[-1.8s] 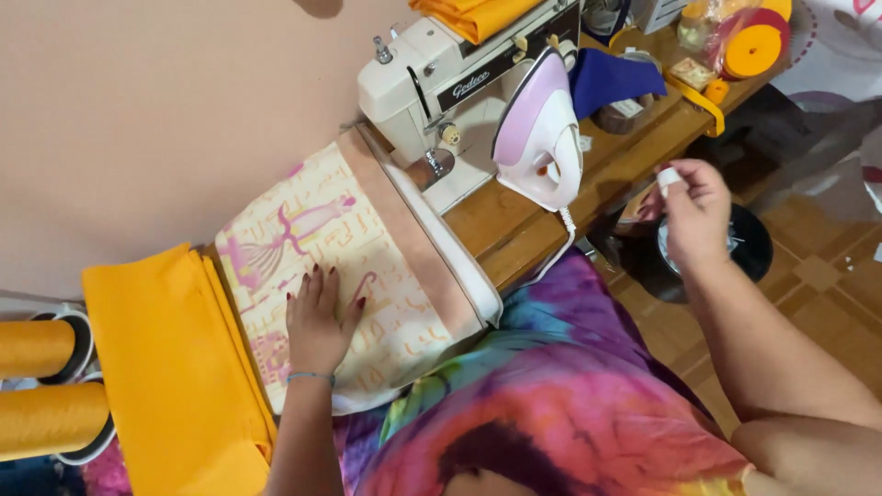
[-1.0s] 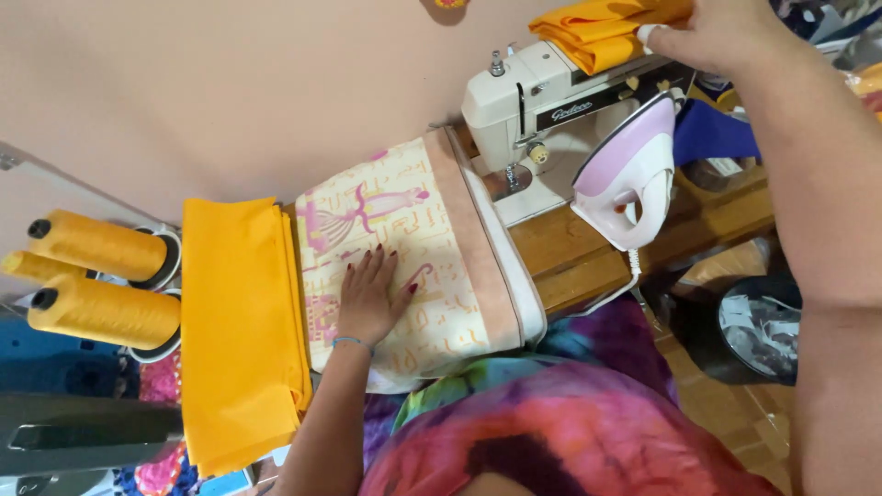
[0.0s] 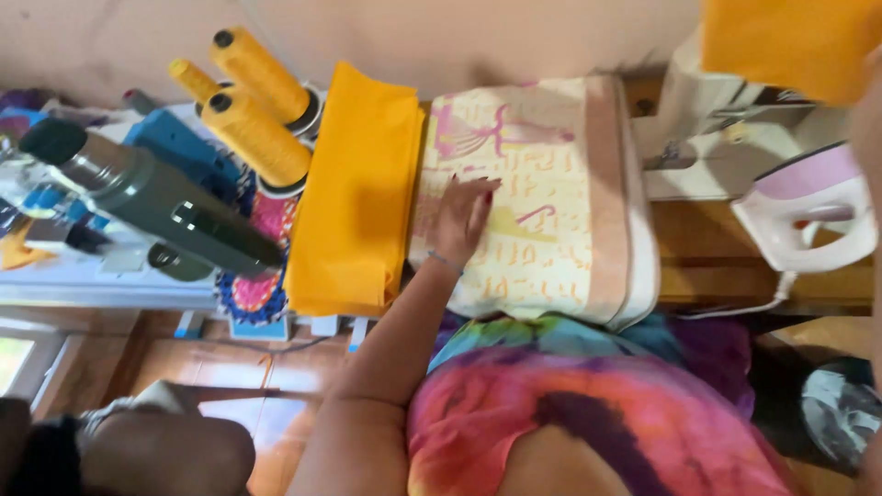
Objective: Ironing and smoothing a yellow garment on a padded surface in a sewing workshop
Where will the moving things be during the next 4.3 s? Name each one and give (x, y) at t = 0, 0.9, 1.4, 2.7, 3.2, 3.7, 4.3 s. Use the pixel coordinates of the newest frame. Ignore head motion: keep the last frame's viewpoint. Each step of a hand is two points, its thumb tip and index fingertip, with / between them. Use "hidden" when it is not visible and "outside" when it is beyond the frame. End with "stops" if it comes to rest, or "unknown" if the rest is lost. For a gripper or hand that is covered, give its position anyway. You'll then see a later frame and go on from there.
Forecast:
yellow sleeveless garment: (788, 44) (542, 235) (548, 245) (527, 227) (619, 172) (530, 198) (536, 218)
left hand: (486, 194)/(498, 185) (550, 280)/(544, 227) (530, 234)/(528, 239) (488, 203)/(465, 178) (480, 219)/(467, 196) (467, 268)/(471, 258) (471, 290)/(474, 281)
right hand: (675, 54)/(672, 38) (602, 294)/(584, 275) (567, 291)/(566, 270) (589, 207)/(587, 189) unknown

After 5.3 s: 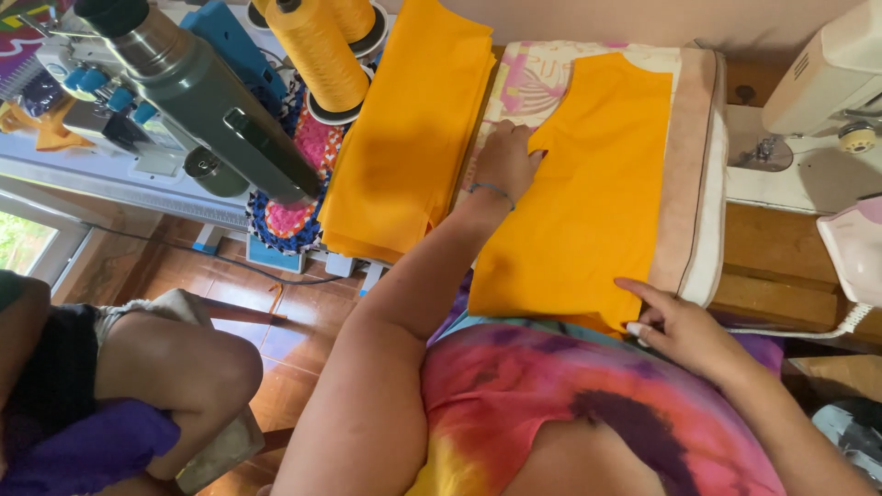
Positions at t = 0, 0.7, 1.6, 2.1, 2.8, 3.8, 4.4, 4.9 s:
yellow sleeveless garment: (582, 200) (583, 198) (576, 194) (570, 200) (554, 124) (554, 205) (556, 225) (559, 198)
left hand: (539, 154)/(529, 132) (542, 160)/(548, 153) (543, 144)/(530, 143) (555, 147)/(539, 123) (459, 45)/(445, 7) (398, 188)/(414, 166) (408, 221)/(398, 196) (497, 302)/(503, 296)
right hand: (636, 325)/(618, 283) (583, 138)/(574, 129) (560, 136)/(557, 139) (579, 145)/(581, 138) (696, 76)/(708, 44) (673, 287)/(666, 257) (661, 334)/(655, 314) (645, 329)/(625, 323)

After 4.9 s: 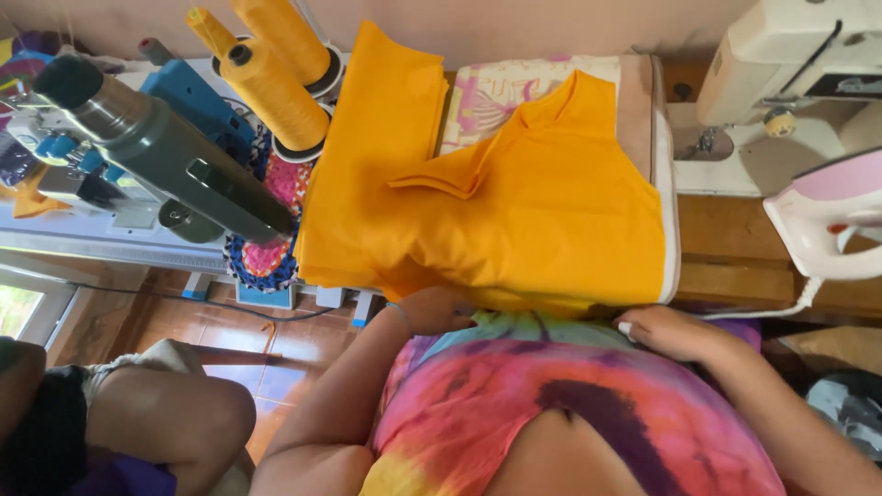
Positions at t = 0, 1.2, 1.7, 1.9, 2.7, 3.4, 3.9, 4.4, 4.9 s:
yellow sleeveless garment: (524, 207) (519, 197) (536, 196) (539, 198) (539, 200) (539, 195) (540, 196) (539, 203) (528, 202)
left hand: (476, 313)/(482, 307) (547, 154)/(543, 122) (532, 140)/(525, 109) (539, 146)/(532, 112) (580, 115)/(572, 88) (586, 93)/(580, 94) (604, 138)/(600, 119) (613, 124)/(608, 92) (618, 196)/(624, 169)
right hand: (620, 324)/(602, 320) (604, 82)/(605, 74) (639, 189)/(643, 165) (638, 199)/(639, 180) (641, 197)/(641, 192) (638, 184)/(646, 190) (637, 184)/(645, 188) (642, 188)/(646, 179) (644, 190)/(647, 181)

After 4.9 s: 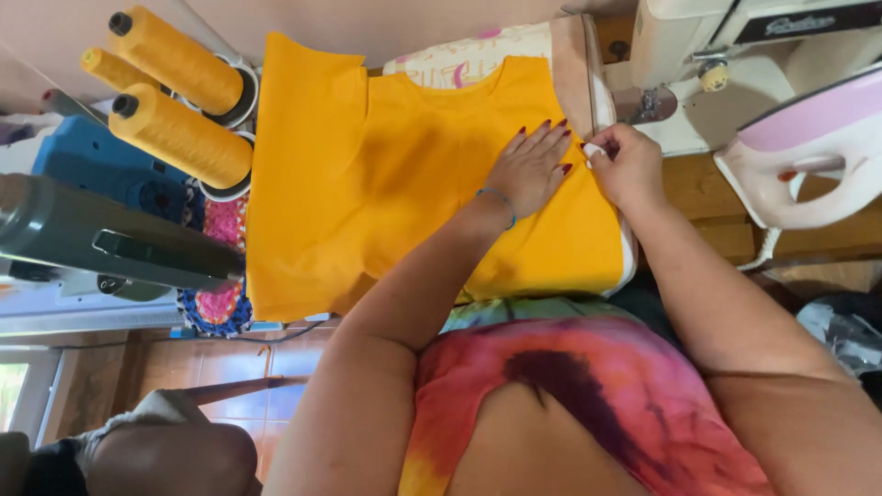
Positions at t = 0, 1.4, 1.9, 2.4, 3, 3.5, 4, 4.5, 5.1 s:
yellow sleeveless garment: (475, 186) (465, 207) (470, 197) (469, 191) (472, 192) (470, 198) stops
white and lilac iron: (803, 163) (803, 163) (803, 163) (803, 163) (803, 163) (803, 163) (803, 163) (803, 163) (820, 146)
left hand: (565, 163)/(568, 132) (513, 149)/(511, 113) (455, 99)/(441, 65) (404, 64)/(384, 69) (490, 135)/(479, 99) (478, 141)/(461, 104) (478, 141)/(460, 105) (475, 140)/(460, 104) (590, 204)/(590, 155)
right hand: (591, 152)/(592, 142) (517, 161)/(520, 125) (493, 107)/(493, 72) (487, 99)/(492, 65) (495, 94)/(508, 58) (492, 130)/(485, 98) (489, 100)/(492, 63) (600, 213)/(602, 175) (813, 202)/(839, 186)

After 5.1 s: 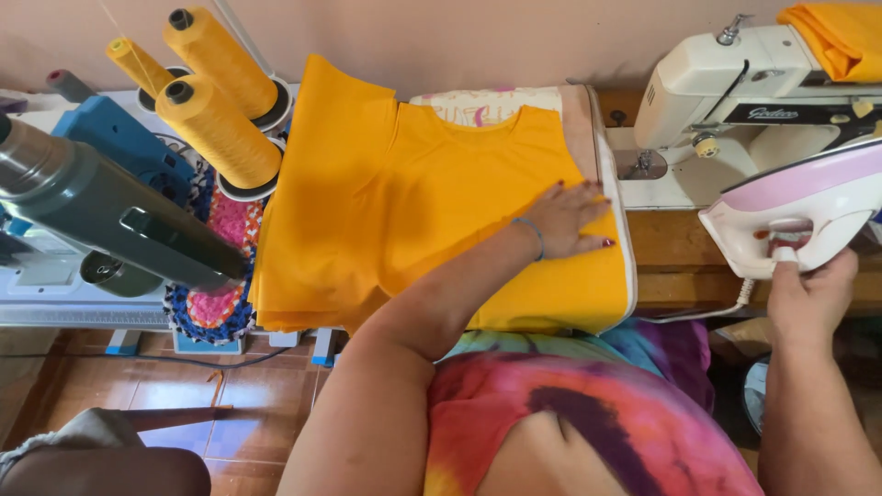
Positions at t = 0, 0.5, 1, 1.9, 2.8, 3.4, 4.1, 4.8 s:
white and lilac iron: (792, 211) (631, 201) (560, 151) (587, 202) (536, 134) (565, 177) (506, 145) (515, 170)
left hand: (608, 239)/(605, 198) (476, 196)/(463, 164) (472, 193)/(460, 162) (479, 195)/(462, 161) (481, 192)/(465, 162) (476, 194)/(463, 163) (471, 189)/(454, 160) (435, 175)/(435, 156)
right hand: (789, 255)/(809, 243) (660, 187)/(670, 190) (551, 112)/(573, 125) (575, 166)/(595, 167) (522, 100)/(541, 99) (553, 142)/(574, 146) (488, 114)/(512, 114) (502, 151)/(524, 140)

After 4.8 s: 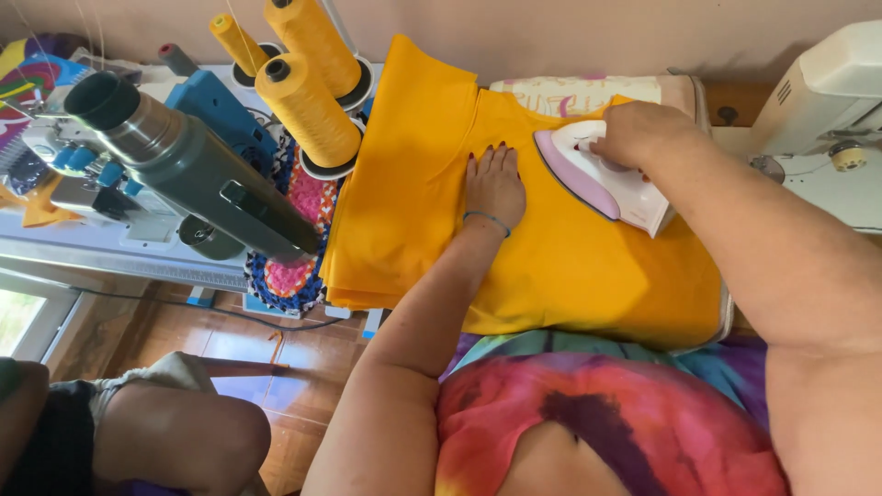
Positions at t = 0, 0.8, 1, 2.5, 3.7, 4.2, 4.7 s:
white and lilac iron: (604, 174) (624, 143) (609, 129) (618, 151) (641, 117) (647, 132) (658, 180)
left hand: (513, 171)/(514, 150) (543, 186)/(536, 154) stops
right hand: (593, 152)/(618, 142) (619, 113)/(638, 108) (604, 98)/(623, 91) (607, 118)/(634, 130) (646, 80)/(670, 82) (641, 98)/(669, 110) (652, 146)/(680, 163)

